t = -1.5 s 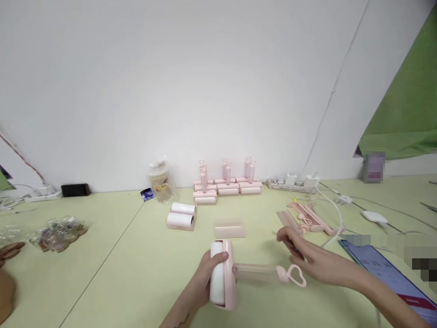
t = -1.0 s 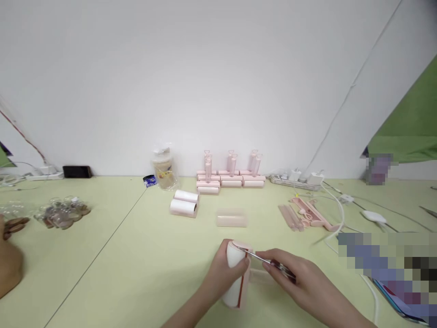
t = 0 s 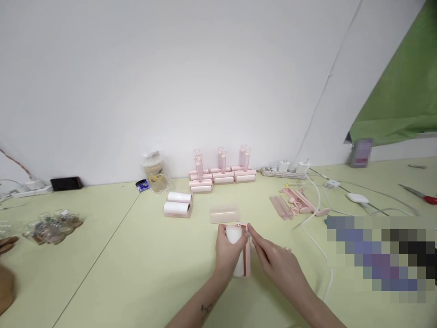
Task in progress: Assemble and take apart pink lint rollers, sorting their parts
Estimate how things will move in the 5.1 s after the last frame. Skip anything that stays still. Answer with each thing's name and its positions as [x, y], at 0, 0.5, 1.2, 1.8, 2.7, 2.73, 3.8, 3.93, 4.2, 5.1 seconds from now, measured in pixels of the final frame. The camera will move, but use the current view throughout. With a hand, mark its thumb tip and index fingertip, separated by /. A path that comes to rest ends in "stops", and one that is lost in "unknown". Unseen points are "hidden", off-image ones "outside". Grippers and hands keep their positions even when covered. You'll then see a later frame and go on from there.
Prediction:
white lint roll: [236, 250] [245, 239] [220, 221] [221, 226] [219, 227] [219, 226] [227, 189] [224, 187] [218, 182] [178, 219]
translucent pink roller cover: [224, 215] [224, 215] [224, 215] [224, 215] [224, 215] [224, 215] [224, 215] [224, 215] [224, 215] [180, 226]
pink roller frame: [247, 253] [267, 248] [271, 247] stops
thin metal prying tool: [251, 235] [266, 230] [242, 217] [248, 215] [247, 217] [248, 216] [244, 198] [244, 196] [243, 192] [278, 229]
left hand: [247, 231]/[235, 231] [254, 222]/[241, 220] [228, 215]/[222, 210] [231, 217]/[221, 207] [227, 218]/[221, 212] [227, 218]/[221, 212] [230, 185]/[222, 178] [225, 181]/[216, 174] [221, 185]/[213, 173] [179, 225]/[181, 210]
right hand: [259, 244]/[246, 226] [270, 233]/[263, 231] [245, 217]/[237, 218] [245, 213]/[241, 223] [244, 215]/[241, 223] [244, 214]/[241, 222] [225, 207]/[221, 193] [222, 206]/[220, 198] [258, 174]/[247, 174] [281, 249]/[277, 239]

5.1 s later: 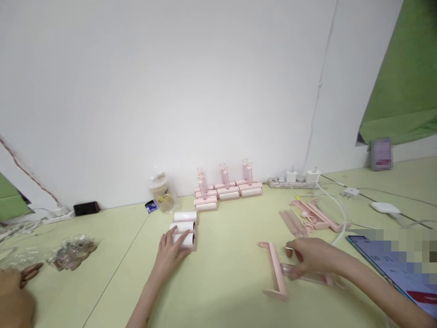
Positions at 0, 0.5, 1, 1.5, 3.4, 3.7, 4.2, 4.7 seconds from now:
pink roller frame: [277, 270] [239, 292] [165, 281] [227, 267] [232, 267] [231, 267] [265, 255] [317, 209]
clear handle tube: [297, 272] [262, 317] [291, 270] [247, 279] hidden [218, 253] [255, 252] [276, 233]
pink heart-loop handle cap: [333, 281] hidden hidden hidden [295, 238] hidden hidden hidden
thin metal prying tool: [290, 250] [292, 274] [300, 275] [288, 253] hidden hidden hidden hidden
left hand: [185, 247]/[186, 231] [249, 294]/[248, 276] [182, 269]/[183, 262] [230, 250]/[225, 244] unknown
right hand: [296, 273]/[291, 261] [263, 317]/[266, 311] [281, 273]/[287, 280] [252, 280]/[240, 264] [280, 235]/[275, 244] [269, 246]/[260, 245] [266, 256]/[263, 244] [315, 199]/[317, 197]

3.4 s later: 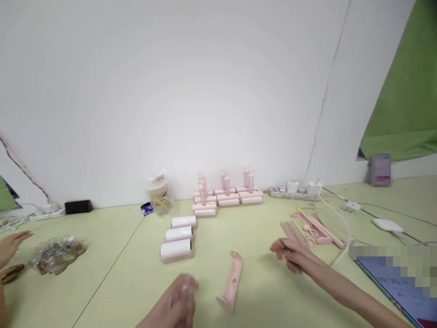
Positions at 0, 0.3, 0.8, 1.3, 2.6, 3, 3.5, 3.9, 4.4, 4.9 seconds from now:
pink roller frame: [233, 282] [233, 282] [268, 271] [323, 224] [323, 232] [316, 230] [316, 230] [316, 230] hidden hidden
clear handle tube: hidden [219, 265] [257, 266] [279, 246] [285, 238] stops
white lint roll: hidden hidden hidden hidden hidden hidden hidden [240, 269] [244, 249] [231, 310]
translucent pink roller cover: [205, 213] [205, 213] [205, 213] [205, 213] [205, 213] [205, 213] [205, 214] [238, 275] [233, 264] [231, 262]
pink roller frame: [204, 207] [204, 207] [204, 207] [204, 207] [204, 207] [204, 207] [205, 207] [237, 259] [239, 240] [245, 321]
clear handle tube: [203, 195] [203, 195] [203, 195] [203, 195] [203, 195] [203, 195] [203, 195] [237, 244] [263, 229] outside
pink heart-loop handle cap: hidden hidden hidden hidden hidden hidden [202, 183] [237, 226] [283, 214] outside
right hand: [286, 250]/[280, 259] [273, 260]/[262, 258] [269, 271]/[264, 258] [319, 212]/[321, 210] [302, 225]/[302, 222] [283, 213]/[281, 210] [213, 213]/[213, 207] [253, 275]/[247, 250] [253, 239]/[253, 236] [302, 309]/[277, 287]

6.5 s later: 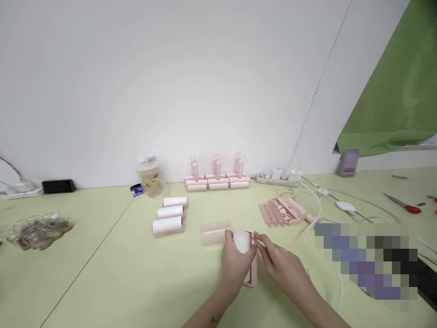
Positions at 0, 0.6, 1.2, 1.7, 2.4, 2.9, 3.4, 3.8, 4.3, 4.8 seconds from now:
thin metal prying tool: [257, 241] [243, 240] [235, 240] [236, 238] [236, 236] [242, 195] [244, 194] [245, 194] [246, 194] [269, 207]
white lint roll: [243, 253] [213, 237] [213, 243] [211, 246] [211, 240] [221, 218] [220, 208] [214, 206] [224, 228] [183, 252]
translucent pink roller cover: [216, 234] [216, 234] [216, 234] [216, 234] [216, 234] [216, 234] [216, 234] [216, 234] [226, 240] [185, 261]
pink roller frame: [254, 264] [267, 261] stops
left hand: [254, 243]/[240, 241] [222, 233]/[215, 231] [222, 242]/[215, 240] [222, 238]/[215, 238] [219, 240]/[214, 238] [225, 221]/[220, 210] [226, 209]/[221, 202] [220, 203]/[210, 196] [231, 232]/[229, 216] [185, 265]/[189, 240]
right hand: [261, 245]/[254, 239] [242, 240]/[232, 238] [237, 239]/[228, 238] [236, 237]/[224, 234] [238, 235]/[229, 235] [246, 189]/[244, 186] [228, 204]/[224, 198] [218, 229]/[213, 207] [247, 189]/[241, 190] [269, 213]/[267, 220]

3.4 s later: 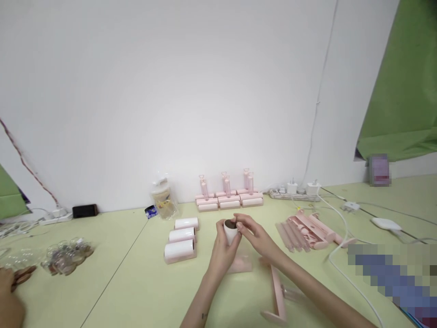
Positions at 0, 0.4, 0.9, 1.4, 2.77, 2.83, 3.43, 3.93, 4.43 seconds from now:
thin metal prying tool: [254, 216] [255, 215] [257, 215] [285, 229] [320, 264] [322, 266] [296, 242] [299, 259] [265, 272]
white lint roll: [231, 231] [224, 229] [237, 254] [197, 282] [176, 245] stops
translucent pink roller cover: [240, 264] [240, 264] [240, 269] [199, 294] [177, 253] stops
pink roller frame: [278, 292] [278, 292] [278, 292] [278, 292] [168, 281] [164, 281] [264, 241] [269, 237] [277, 246]
clear handle tube: [293, 295] [293, 295] [293, 295] [293, 295] [309, 263] [310, 261] [286, 235] [279, 249] [236, 294]
pink heart-loop handle cap: [338, 312] [338, 312] [338, 312] [338, 312] hidden hidden [304, 271] [270, 266] [240, 261]
left hand: [238, 232]/[232, 224] [230, 226]/[220, 218] [245, 259]/[243, 240] [199, 298]/[202, 267] unknown
right hand: [239, 226]/[235, 219] [231, 255]/[225, 230] [257, 209]/[252, 210] [285, 236]/[284, 245] unknown

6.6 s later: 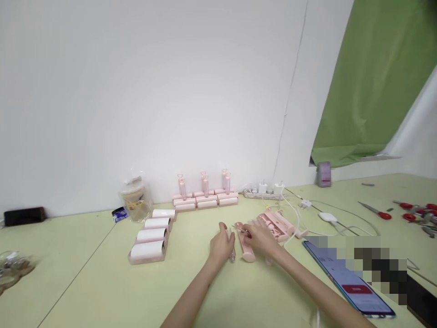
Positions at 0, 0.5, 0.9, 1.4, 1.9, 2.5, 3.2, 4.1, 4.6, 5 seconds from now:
thin metal prying tool: [244, 231] [276, 202] [266, 218] [266, 216] [253, 233] [230, 261] hidden [221, 282] [233, 274] [243, 278]
pink roller frame: [244, 243] [278, 215] hidden hidden hidden hidden hidden hidden hidden hidden
clear handle tube: [231, 246] [249, 239] [251, 236] stops
pink heart-loop handle cap: [268, 260] [268, 260] [268, 260] [271, 221] hidden hidden hidden hidden hidden hidden
white lint roll: hidden hidden hidden hidden hidden [221, 280] [193, 282] [207, 317] [222, 296] [221, 303]
translucent pink roller cover: [228, 201] [228, 201] [228, 201] [228, 201] [227, 202] [224, 285] [206, 261] stops
pink roller frame: [227, 195] [227, 195] [227, 195] [227, 195] [226, 196] [220, 270] [202, 287] [221, 320] [238, 304] outside
clear roller handle with pink heart loop: [227, 183] [227, 183] [227, 183] [227, 183] [226, 184] [222, 249] [240, 302] [259, 293] [269, 288] hidden
left hand: [231, 232]/[228, 229] [249, 229]/[238, 222] [248, 231]/[243, 223] [245, 240]/[245, 229] [236, 232]/[237, 226] [216, 288]/[209, 264] [197, 271]/[208, 292] [219, 297]/[212, 285] [232, 276]/[216, 273] [229, 281]/[218, 277]
right hand: [248, 236]/[243, 234] [277, 207]/[278, 203] [266, 226]/[269, 228] [267, 218]/[273, 223] [229, 197]/[229, 194] [224, 271]/[222, 258] [244, 288]/[223, 284] [237, 291]/[212, 262] [244, 283]/[230, 259] [253, 286]/[243, 279]

